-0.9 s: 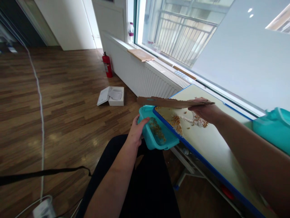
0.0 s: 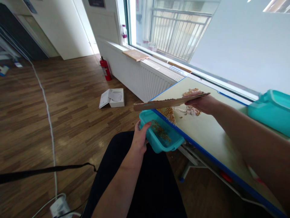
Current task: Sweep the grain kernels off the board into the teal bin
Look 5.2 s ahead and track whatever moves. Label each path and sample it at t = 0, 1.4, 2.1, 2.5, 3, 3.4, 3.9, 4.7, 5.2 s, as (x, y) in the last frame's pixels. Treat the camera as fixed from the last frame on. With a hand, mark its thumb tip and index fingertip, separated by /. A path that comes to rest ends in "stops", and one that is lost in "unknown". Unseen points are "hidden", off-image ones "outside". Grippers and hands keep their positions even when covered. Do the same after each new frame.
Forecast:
brown cardboard piece: (171, 102) (185, 122) (211, 145) (225, 161) (224, 147) (268, 167) (271, 172) (247, 162) (229, 151)
teal plastic bin with grain: (160, 133) (180, 152) (205, 176) (214, 185) (213, 182) (214, 183) (213, 182) (196, 167) (188, 161)
yellow grain kernels: (169, 114) (186, 127) (210, 148) (224, 165) (233, 169) (233, 169) (233, 169) (225, 164) (189, 160)
left hand: (150, 121)/(142, 120) (171, 140)/(158, 134) (192, 158)/(175, 148) (201, 167)/(182, 154) (201, 167)/(179, 155) (202, 168)/(179, 154) (201, 169)/(180, 157) (188, 159)/(169, 149) (182, 154)/(164, 146)
right hand: (184, 105)/(184, 100) (205, 126)/(202, 119) (240, 152)/(230, 146) (261, 167)/(247, 160) (268, 172)/(258, 162) outside/(281, 195) outside/(279, 204) (253, 207)/(246, 186) (230, 190)/(226, 173)

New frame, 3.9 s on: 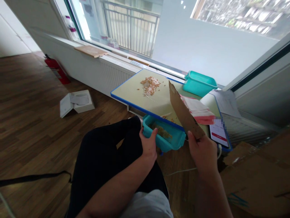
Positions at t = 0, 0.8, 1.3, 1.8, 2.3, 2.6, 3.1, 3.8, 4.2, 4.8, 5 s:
brown cardboard piece: (184, 113) (170, 110) (161, 107) (153, 104) (178, 105) (182, 108) (166, 108) (150, 105) (145, 103) (146, 100) (143, 72)
teal plastic bin with grain: (164, 133) (153, 128) (148, 126) (140, 123) (142, 122) (142, 122) (137, 120) (135, 120) (132, 119) stops
yellow grain kernels: (167, 117) (163, 117) (150, 126) (142, 122) (143, 122) (142, 123) (138, 121) (137, 120) (135, 119) stops
left hand: (155, 128)/(144, 127) (147, 124)/(135, 125) (142, 122)/(131, 123) (135, 120)/(125, 122) (133, 118)/(124, 119) (133, 119)/(124, 120) (128, 117)/(119, 118) (128, 116)/(119, 119) (126, 115)/(117, 118) (123, 113)/(116, 116) (123, 114)/(117, 117)
right hand: (189, 133)/(189, 128) (172, 130)/(173, 124) (162, 126)/(163, 121) (153, 123)/(156, 125) (179, 123)/(183, 127) (182, 127)/(186, 129) (166, 128)/(170, 133) (149, 124)/(154, 121) (143, 123)/(149, 122) (146, 116)/(151, 117) (149, 90)/(153, 89)

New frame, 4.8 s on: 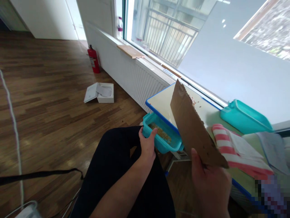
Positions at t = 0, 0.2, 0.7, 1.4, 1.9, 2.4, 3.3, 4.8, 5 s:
brown cardboard piece: (194, 127) (200, 95) (154, 94) (166, 104) (177, 117) (187, 130) (200, 147) (230, 147) (230, 148)
teal plastic bin with grain: (162, 134) (163, 134) (161, 133) (168, 138) (177, 145) (183, 152) (192, 161) (186, 157) (184, 155)
yellow grain kernels: (163, 134) (163, 135) (161, 133) (168, 136) (176, 142) (178, 145) (191, 158) (184, 154) (183, 152)
left hand: (156, 128)/(144, 126) (155, 128)/(144, 127) (150, 127)/(143, 127) (158, 130)/(149, 128) (168, 137)/(157, 133) (174, 143)/(162, 138) (183, 152)/(167, 145) (178, 151)/(163, 143) (176, 147)/(162, 141)
right hand: (194, 150)/(194, 149) (203, 118)/(204, 116) (166, 92)/(166, 89) (176, 101)/(178, 100) (191, 111)/(190, 109) (204, 126)/(202, 123) (218, 141)/(217, 140) (242, 172)/(237, 175) (244, 177)/(239, 177)

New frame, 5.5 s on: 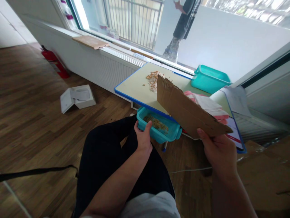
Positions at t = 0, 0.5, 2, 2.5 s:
brown cardboard piece: (188, 111) (189, 110) (192, 125) (195, 124)
yellow grain kernels: (159, 124) (155, 123) (155, 124) (153, 123)
left hand: (150, 121)/(139, 120) (148, 120)/(137, 120) (146, 118)/(135, 119) (143, 118)/(133, 119)
right hand: (198, 130)/(198, 129) (198, 131)/(198, 133) (202, 136)/(200, 132) (208, 139)/(206, 134)

